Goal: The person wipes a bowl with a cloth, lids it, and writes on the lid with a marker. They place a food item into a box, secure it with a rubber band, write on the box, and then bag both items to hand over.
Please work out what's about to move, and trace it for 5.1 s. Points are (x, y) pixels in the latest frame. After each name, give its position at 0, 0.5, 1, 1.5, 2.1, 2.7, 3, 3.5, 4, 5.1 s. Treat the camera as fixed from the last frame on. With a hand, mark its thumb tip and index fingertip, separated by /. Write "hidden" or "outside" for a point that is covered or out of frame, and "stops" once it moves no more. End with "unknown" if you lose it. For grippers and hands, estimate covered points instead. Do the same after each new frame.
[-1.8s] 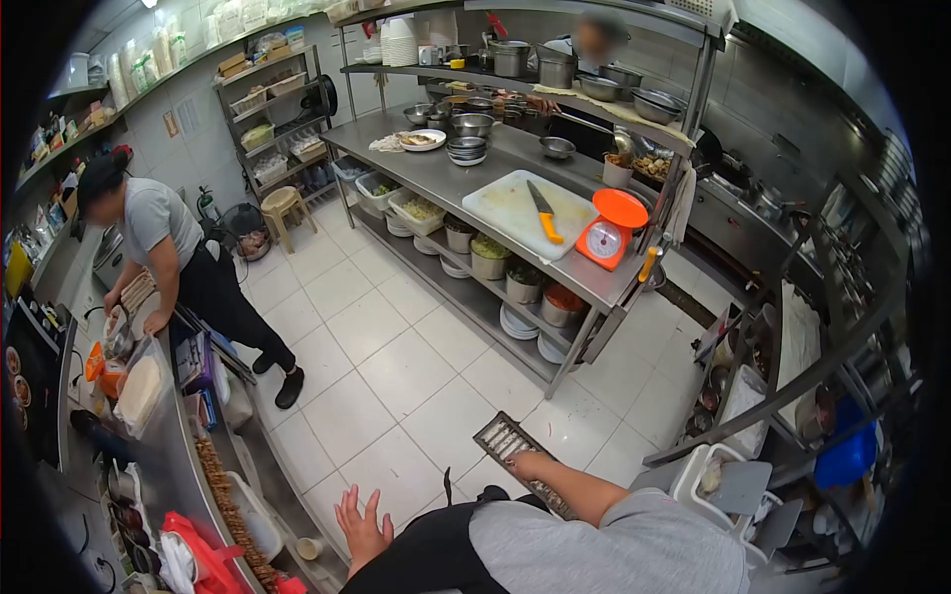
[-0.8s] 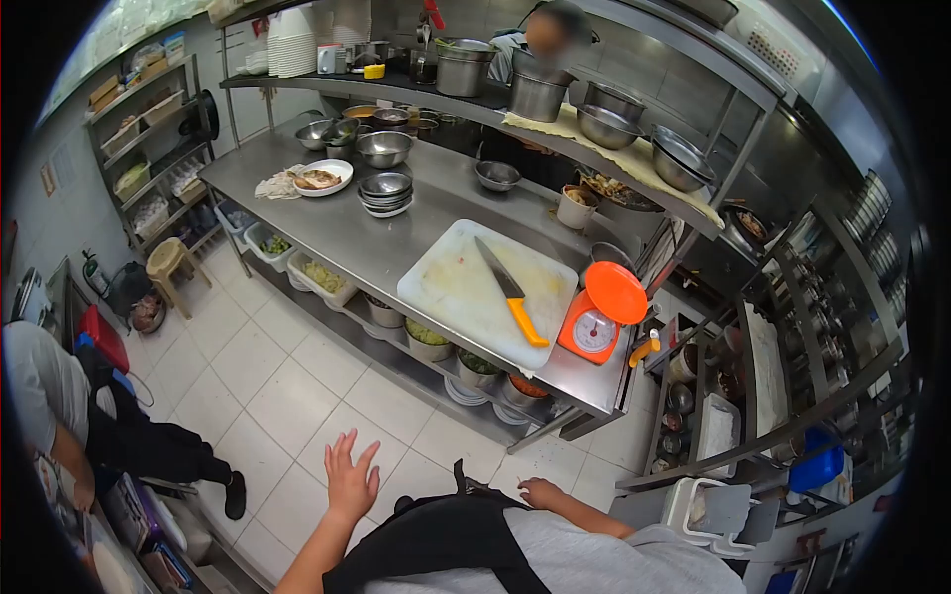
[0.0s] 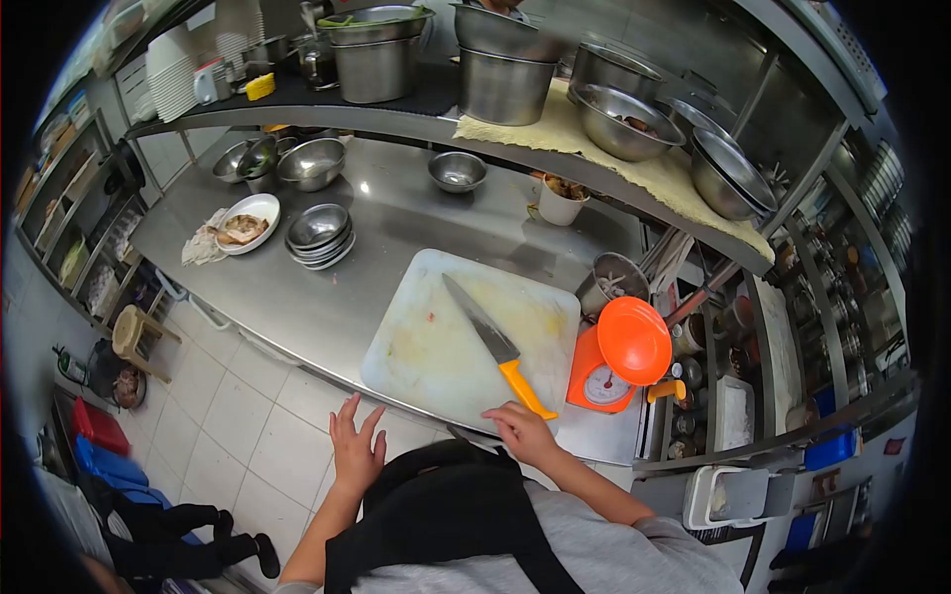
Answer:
white paper bowl of noodles: (562, 198) (562, 198) (562, 198) (562, 198) (562, 198) (562, 198) (562, 198) (562, 198) (558, 198) (528, 217)
left hand: (380, 432)/(381, 405) (355, 322)/(357, 299) (364, 323)/(362, 302) (363, 324)/(362, 302) (359, 317)/(357, 295) (350, 312)/(342, 292) unknown
right hand: (499, 421)/(487, 412) (578, 409)/(588, 404) (588, 408)/(587, 408) (589, 409)/(588, 409) (579, 402)/(576, 405) (459, 284)/(459, 285) (447, 278)/(447, 280) (475, 247)/(473, 250) (538, 215)/(551, 192) (516, 238)/(531, 220)

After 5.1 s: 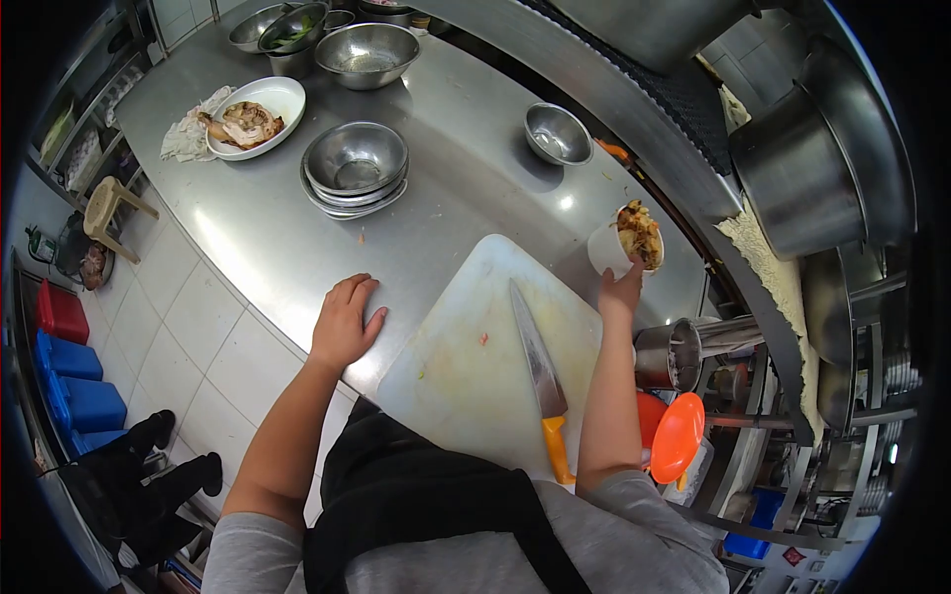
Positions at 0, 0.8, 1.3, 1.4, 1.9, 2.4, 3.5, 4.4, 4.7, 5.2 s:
white paper bowl of noodles: (627, 242) (537, 205) stops
metal tongs: hidden hidden hidden hidden hidden hidden (303, 19) (525, 177) (556, 221) (579, 218)
right hand: (610, 267)/(634, 254) (367, 356)/(353, 317) (347, 340)/(353, 310) (304, 327)/(313, 298) (178, 153)/(187, 140) outside (300, 41)/(307, 37) (519, 218)/(531, 226) (557, 255)/(568, 258) (585, 227)/(589, 229)

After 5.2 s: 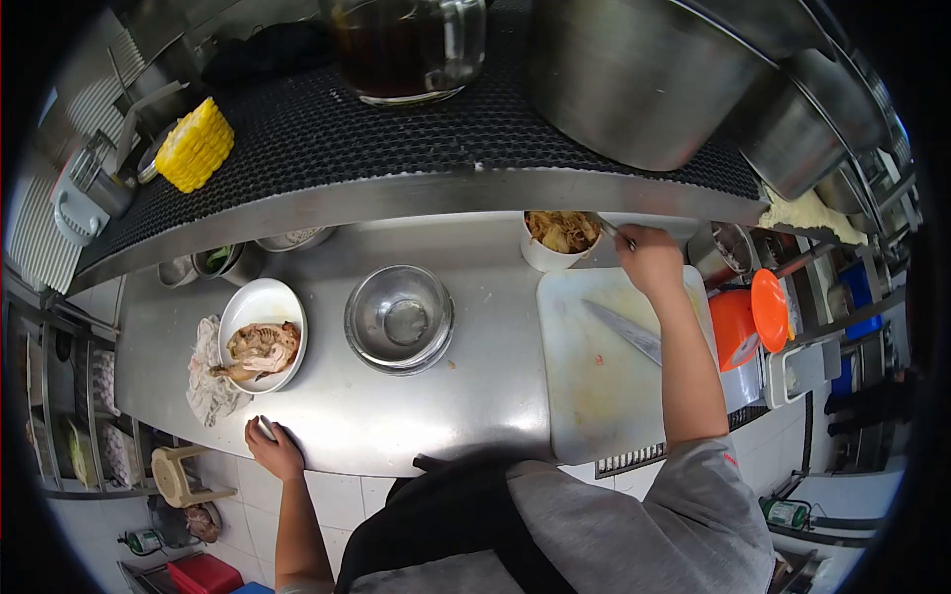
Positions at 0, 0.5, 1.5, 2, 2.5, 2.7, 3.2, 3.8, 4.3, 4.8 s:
metal tongs: (609, 227) (585, 265) (623, 293) (637, 290) (611, 282) (597, 277) (596, 280) (598, 283) (600, 310) (610, 275)
right hand: (620, 233)/(621, 229) (616, 293)/(620, 270) (648, 328)/(654, 317) (657, 323)/(660, 312) (613, 324)/(614, 316) (593, 323)/(602, 307) (592, 329)/(608, 308) (596, 334)/(614, 311) (603, 364)/(612, 341) (613, 325)/(620, 304)

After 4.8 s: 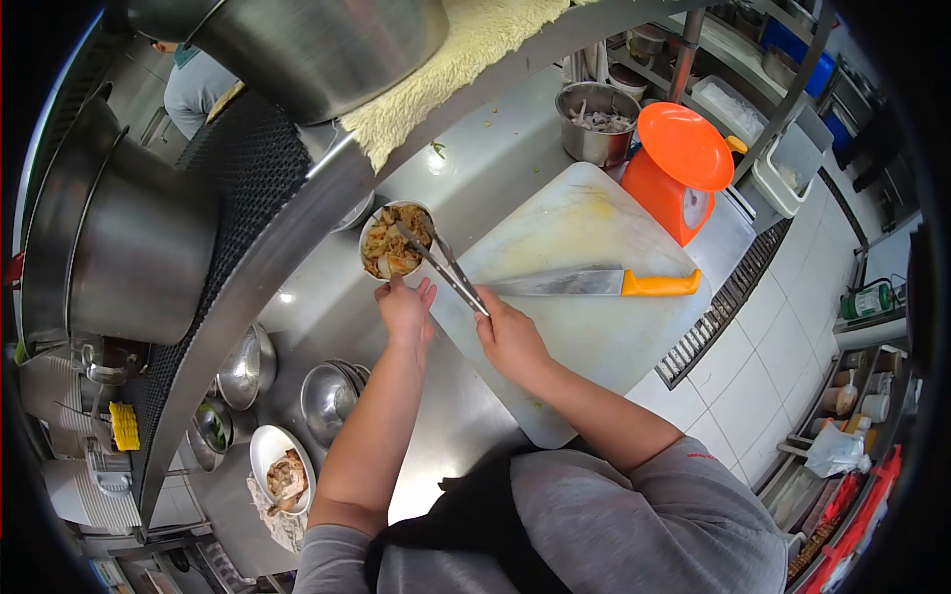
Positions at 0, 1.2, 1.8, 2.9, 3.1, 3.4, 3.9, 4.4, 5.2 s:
white paper bowl of noodles: (397, 244) (385, 329) (439, 443) (460, 430) (460, 430) (460, 430) (460, 430) (458, 429) (710, 469)
metal tongs: (446, 267) (469, 324) (450, 368) (239, 468) (199, 435) (193, 396) hidden hidden hidden
left hand: (395, 268)/(396, 271) (336, 363)/(343, 366) (381, 477)/(384, 479) (300, 532)/(289, 528) (298, 535)/(279, 533) (300, 529)/(277, 529) (302, 532)/(288, 529) (415, 487)/(382, 444) (711, 532)/(710, 469)
right hand: (483, 311)/(480, 284) (501, 354)/(485, 329) (498, 404)/(492, 389) (264, 488)/(261, 466) (211, 446)/(208, 428) (177, 385)/(185, 388) (197, 465)/(200, 458) (446, 496)/(457, 436) (728, 533)/(786, 462)

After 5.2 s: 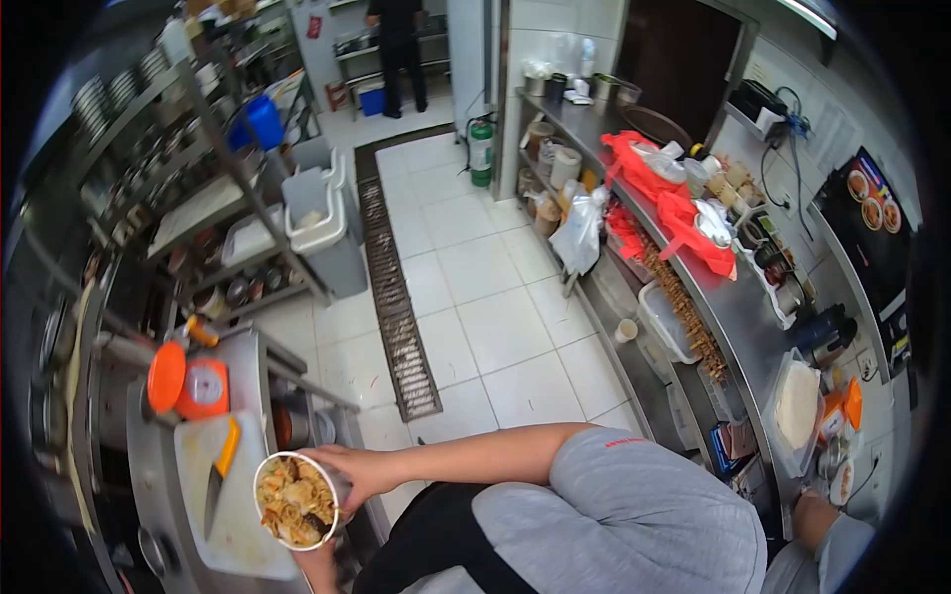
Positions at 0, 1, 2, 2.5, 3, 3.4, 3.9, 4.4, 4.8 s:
white paper bowl of noodles: (299, 500) (550, 136) (585, 115) (588, 112) stops
green cloth: hidden (705, 206) (705, 206) (717, 207) (725, 241) (722, 149) (602, 124) (618, 94) (604, 102)
left hand: (331, 529)/(294, 502) (546, 143)/(540, 123) (576, 116)/(583, 108) (557, 115)/(554, 105) (552, 108)/(548, 97) (561, 113)/(559, 102) (571, 112)/(580, 107) (576, 109)/(584, 103) (601, 100)/(600, 101)
right hand: (351, 513)/(297, 446) (558, 144)/(577, 127) (614, 119)/(622, 112) (704, 207)/(710, 214) (732, 244)/(736, 245) (732, 151)/(734, 154) (606, 122)/(608, 125) (625, 96)/(623, 95) (610, 108)/(605, 105)

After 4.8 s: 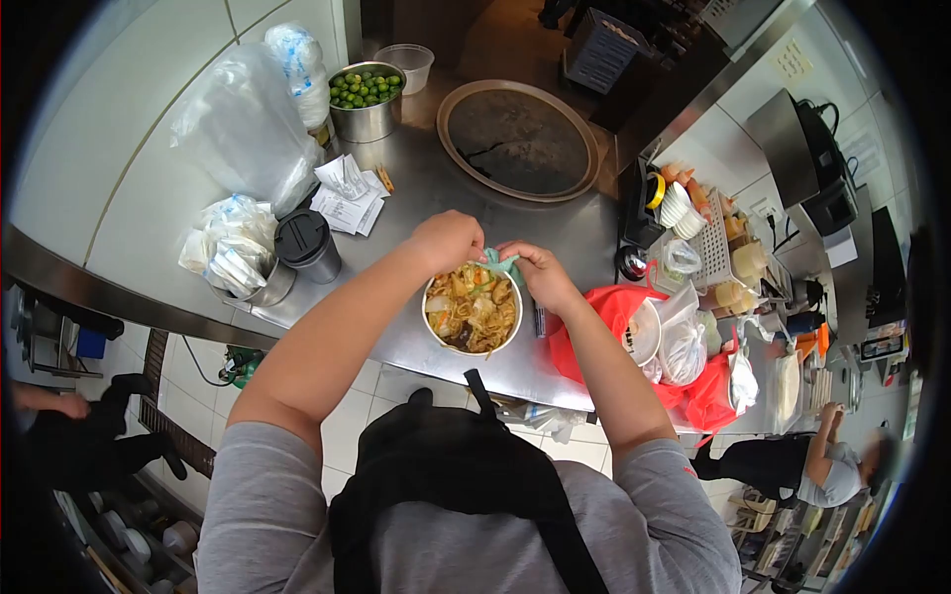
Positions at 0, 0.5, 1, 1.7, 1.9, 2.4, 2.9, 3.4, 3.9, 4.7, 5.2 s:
white paper bowl of noodles: (473, 307) (469, 333) (449, 287) (462, 281) (459, 281) (462, 284) (465, 266) (473, 262) (484, 266) (475, 260) (471, 254)
green cloth: (499, 264) (518, 319) (495, 305) (497, 327) (542, 331) (487, 323) (486, 290) (505, 292) (501, 303) (517, 289) (512, 266)
left hand: (482, 256)/(473, 250) (489, 291)/(489, 283) (437, 242)/(428, 241) (417, 290)/(418, 296) (411, 264)/(406, 268) (419, 255)/(435, 264) (420, 246)/(437, 252) (430, 263)/(444, 255) (447, 270)/(451, 265) (428, 240)/(445, 243) (425, 247)/(438, 243)
right hand: (513, 259)/(497, 258) (530, 315)/(516, 306) (501, 303)/(493, 287) (498, 342)/(492, 320) (559, 305)/(548, 291) (489, 317)/(491, 296) (497, 251)/(489, 245) (501, 290)/(514, 272) (497, 304)/(506, 280) (499, 309)/(521, 277) (507, 284)/(507, 257)

